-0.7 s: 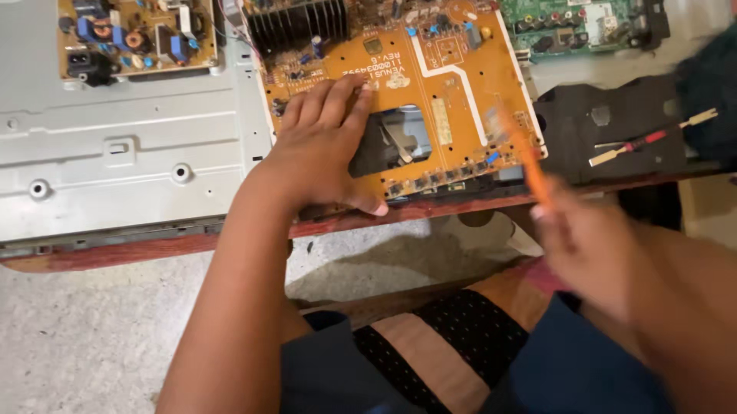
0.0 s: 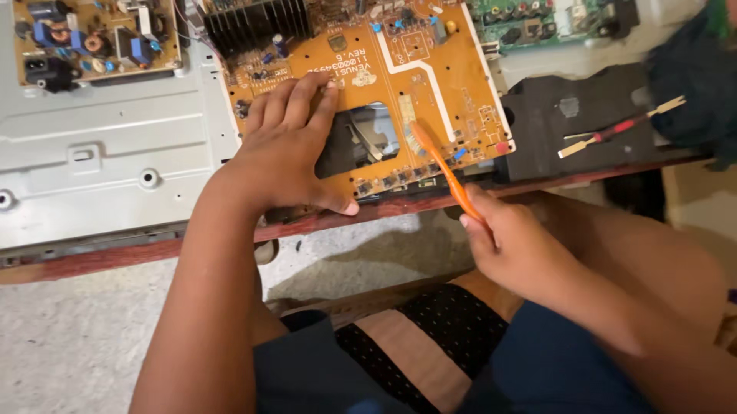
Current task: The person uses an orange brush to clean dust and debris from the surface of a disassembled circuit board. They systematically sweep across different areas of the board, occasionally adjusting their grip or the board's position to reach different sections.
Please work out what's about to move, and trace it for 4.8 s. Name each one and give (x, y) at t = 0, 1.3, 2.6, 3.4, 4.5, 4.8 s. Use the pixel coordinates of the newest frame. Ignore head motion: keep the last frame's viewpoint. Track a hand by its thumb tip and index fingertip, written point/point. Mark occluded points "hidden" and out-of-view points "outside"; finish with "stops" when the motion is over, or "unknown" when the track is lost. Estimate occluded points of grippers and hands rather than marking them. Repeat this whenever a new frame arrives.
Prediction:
orange toothbrush: (456, 187) (471, 206) (504, 64) (503, 63) (492, 78) (487, 71)
left hand: (345, 218)/(330, 87) (345, 217)/(332, 86) (444, 121)/(448, 95) (458, 124)/(462, 111) (467, 130)/(450, 118) (451, 107)/(439, 104)
right hand: (469, 223)/(462, 196) (489, 227)/(463, 203) (481, 117)/(517, 85) (476, 119)/(517, 81) (472, 130)/(512, 101) (478, 130)/(517, 102)

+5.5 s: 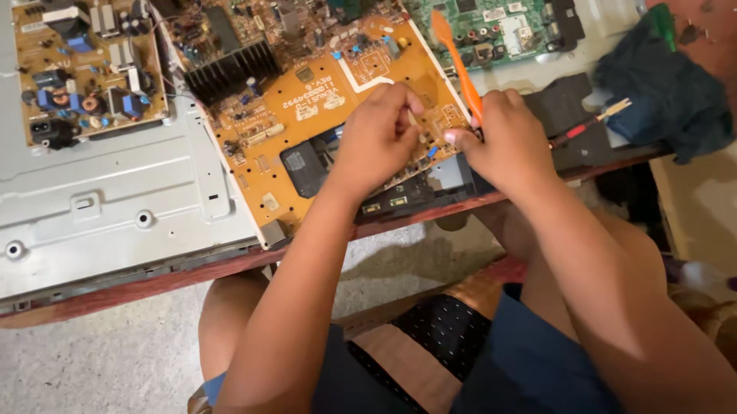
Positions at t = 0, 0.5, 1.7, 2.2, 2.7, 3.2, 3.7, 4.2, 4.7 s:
orange toothbrush: (465, 80) (562, 58) (558, 66) (529, 68) (478, 93) (448, 108) (464, 115) (463, 115) (448, 135)
left hand: (410, 128)/(411, 110) (409, 132)/(414, 110) (392, 92)/(389, 85) (354, 86)/(353, 93) (359, 91)/(365, 95) (359, 94)/(364, 93) stops
right hand: (448, 135)/(484, 115) (537, 61)/(514, 68) (539, 33)/(524, 104) (488, 61)/(484, 111) (460, 70)/(454, 94) (479, 119)/(460, 106) (503, 133)/(481, 120) (485, 136)/(474, 117) (469, 165)/(472, 153)

